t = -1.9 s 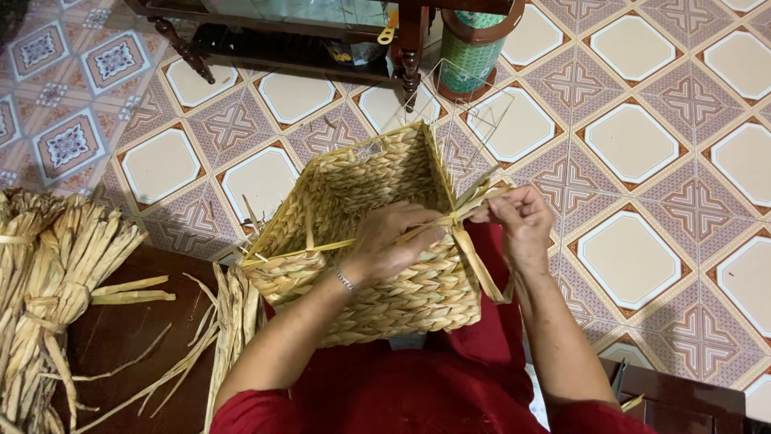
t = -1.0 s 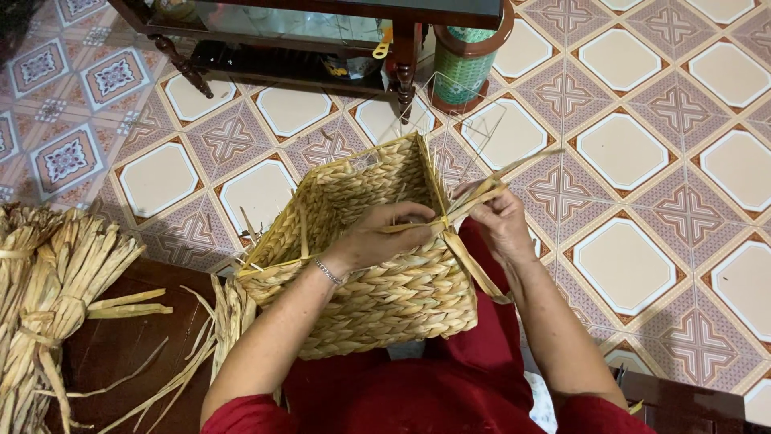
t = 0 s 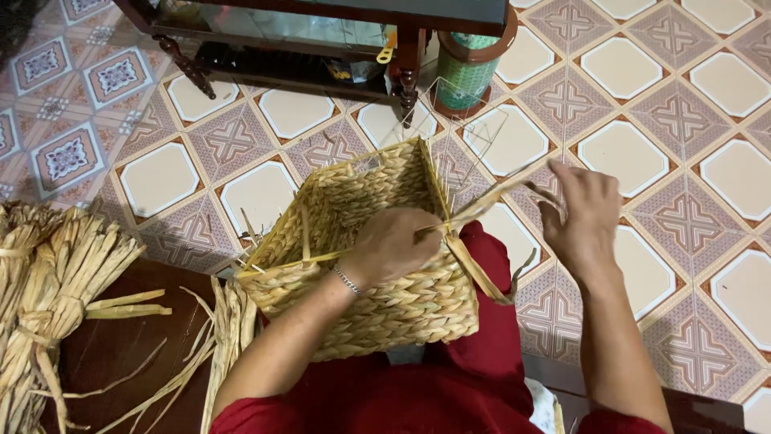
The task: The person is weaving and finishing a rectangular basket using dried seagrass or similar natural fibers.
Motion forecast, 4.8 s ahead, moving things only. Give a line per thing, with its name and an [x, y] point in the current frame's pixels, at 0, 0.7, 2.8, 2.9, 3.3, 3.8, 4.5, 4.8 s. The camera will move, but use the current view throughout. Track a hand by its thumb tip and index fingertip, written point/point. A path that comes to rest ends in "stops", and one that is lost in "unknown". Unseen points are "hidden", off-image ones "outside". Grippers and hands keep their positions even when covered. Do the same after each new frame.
rectangular woven seagrass basket: [361, 253] [368, 254] [232, 264] [244, 268] [392, 219] [484, 235] [487, 226] [492, 219]
long dried seagrass weaving strands: [496, 193] [474, 228] hidden [218, 294] [367, 228] [457, 248] [463, 252] [437, 230]
right hand: [540, 190]/[546, 176] [474, 208]/[475, 210] [425, 227]/[427, 198] [431, 228]/[434, 202] [551, 222]/[553, 201] [597, 269]/[605, 265] [580, 260]/[595, 250] [429, 242]/[434, 221]

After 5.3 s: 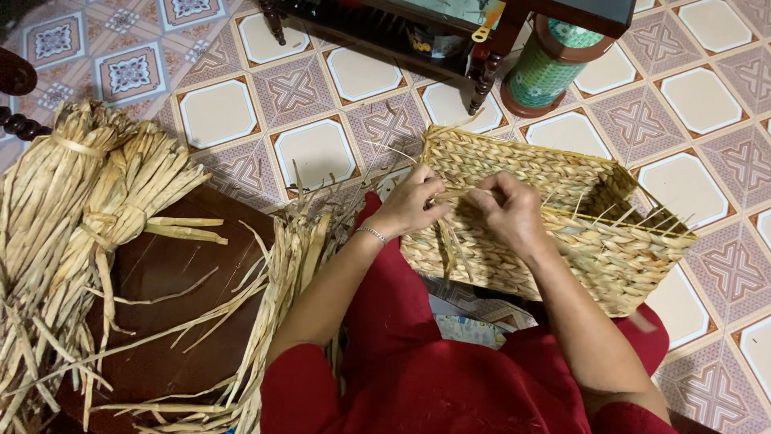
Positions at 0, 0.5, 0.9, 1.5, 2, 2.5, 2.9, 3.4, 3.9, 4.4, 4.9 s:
long dried seagrass weaving strands: [470, 195] [535, 242] [519, 255] [469, 199] [468, 205] [461, 208] [462, 206] [462, 211] [486, 226] stops
left hand: [447, 214]/[438, 198] [433, 186]/[431, 192] [448, 177]/[445, 180] [446, 209]/[461, 192] [446, 194]/[456, 197] [450, 188]/[461, 189] [453, 196]/[453, 197] [446, 200]/[452, 201] [455, 186]/[450, 195] [379, 171]/[378, 162] [294, 244]/[293, 248]
right hand: [473, 192]/[480, 192] [466, 209]/[482, 215] [431, 237]/[458, 216] [463, 198]/[461, 196] [470, 199]/[481, 197] [468, 201]/[470, 194] [474, 197]/[476, 190] [474, 206]/[472, 198] [499, 222]/[502, 222] [525, 240]/[541, 223] [520, 242]/[527, 235]

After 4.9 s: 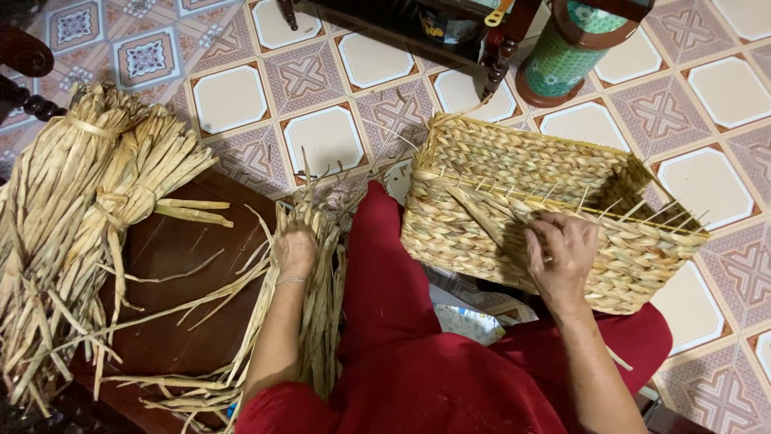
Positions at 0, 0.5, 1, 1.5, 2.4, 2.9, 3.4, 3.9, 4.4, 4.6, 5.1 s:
rectangular woven seagrass basket: [545, 213] [536, 214] [521, 221] [512, 218] [542, 212] [549, 217] [550, 215] [553, 215] [552, 215] [551, 214] [545, 215]
long dried seagrass weaving strands: [496, 215] [501, 244] [464, 216] [464, 212] [512, 242] [551, 243] [556, 254] [502, 199] [497, 210] [491, 214] [503, 213]
single dried seagrass strip: hidden [395, 240] [247, 297] [247, 277] stops
left hand: [304, 229]/[303, 232] [384, 247]/[385, 240] [294, 258]/[291, 256] [286, 259]/[287, 254] [455, 188]/[454, 169] [449, 200]/[448, 197] [460, 172]/[471, 167] [455, 212]/[477, 192] [462, 200]/[466, 206] [463, 187]/[468, 190] [484, 198]/[488, 193]
right hand: [527, 232]/[534, 224] [427, 256]/[421, 239] [468, 238]/[467, 232] [469, 237]/[467, 231] [740, 211]/[735, 209] [468, 196]/[478, 199] [474, 207]/[490, 207] [514, 191]/[516, 198] [499, 194]/[523, 200] [501, 207]/[517, 216] [515, 230]/[516, 220]

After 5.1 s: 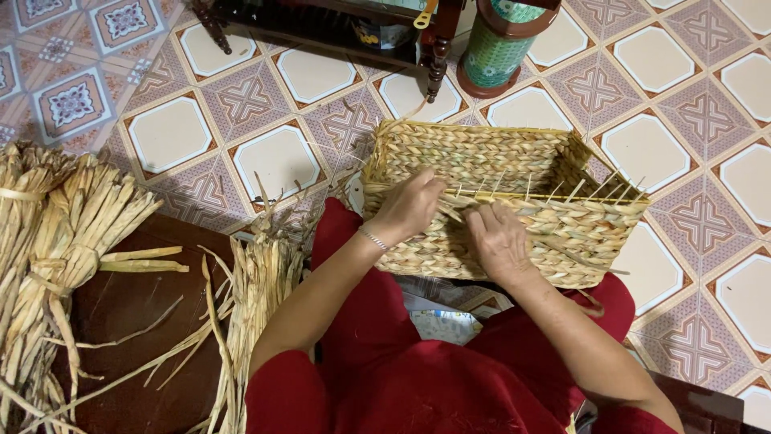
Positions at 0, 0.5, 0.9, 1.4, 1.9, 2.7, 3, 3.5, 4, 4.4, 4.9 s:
long dried seagrass weaving strands: [458, 207] [458, 208] [455, 206] [450, 210] [470, 212] [479, 228] [473, 225] [481, 211] [485, 201] [484, 204] [507, 220]
left hand: [439, 193]/[442, 188] [442, 202]/[434, 195] [435, 206]/[438, 205] [428, 186]/[433, 192] [451, 184]/[452, 186] [452, 201]/[448, 205] [442, 197]/[444, 203] [460, 181]/[461, 179] [478, 219]/[463, 203] [459, 204]/[463, 202] [474, 176]/[477, 175]
right hand: [473, 222]/[471, 212] [464, 195]/[465, 192] [459, 198]/[475, 199] [460, 205]/[472, 212] [465, 227]/[482, 219] [483, 197]/[498, 199] [477, 202]/[501, 207] [477, 231]/[498, 220] [496, 188]/[495, 187] [488, 193]/[513, 195] [527, 221]/[535, 219]

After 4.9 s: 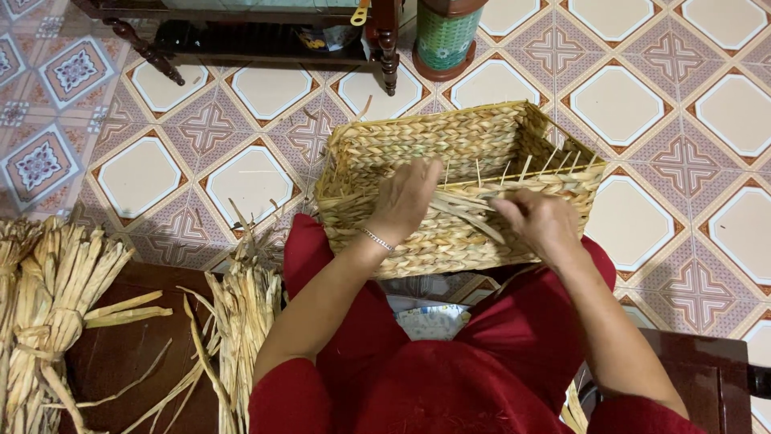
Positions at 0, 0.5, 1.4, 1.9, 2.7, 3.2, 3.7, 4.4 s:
long dried seagrass weaving strands: [470, 210] [463, 200] [462, 213] [503, 214] [485, 218] [487, 208] [447, 196] [447, 205]
left hand: [429, 171]/[431, 170] [429, 200]/[449, 180] [431, 189]/[430, 193] [441, 190]/[435, 196] [447, 201]/[442, 203] [451, 197]/[449, 202] [444, 211]/[440, 207] [438, 210]/[435, 203]
right hand: [490, 206]/[498, 202] [471, 213]/[479, 218] [466, 201]/[486, 205] [605, 206]/[624, 204] [495, 248]/[491, 250] [517, 214]/[514, 213] [448, 211]/[451, 212] [456, 223]/[454, 217]

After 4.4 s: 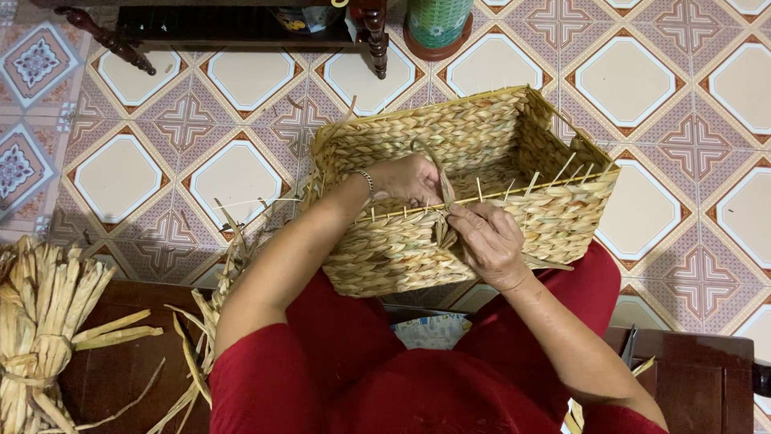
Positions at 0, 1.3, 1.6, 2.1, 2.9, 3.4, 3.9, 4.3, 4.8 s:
rectangular woven seagrass basket: [460, 193] [456, 192] [454, 193] [456, 191] [453, 190] [449, 199] [448, 212] stops
long dried seagrass weaving strands: [447, 199] [447, 203] [464, 226] [474, 231] [478, 231] [473, 242] [471, 267] [466, 261] [470, 265]
left hand: [437, 203]/[433, 196] [441, 204]/[442, 204] [435, 200]/[430, 202] [415, 195]/[406, 175] [429, 177]/[419, 176] [438, 189]/[409, 193] [428, 205]/[417, 195] [423, 150]/[430, 148] [427, 183]/[384, 200]
right hand: [457, 221]/[455, 215] [456, 216]/[450, 206] [565, 180]/[603, 160] [570, 182]/[614, 152] [582, 174]/[610, 149] [578, 187]/[607, 169] [568, 221]/[600, 203] stops

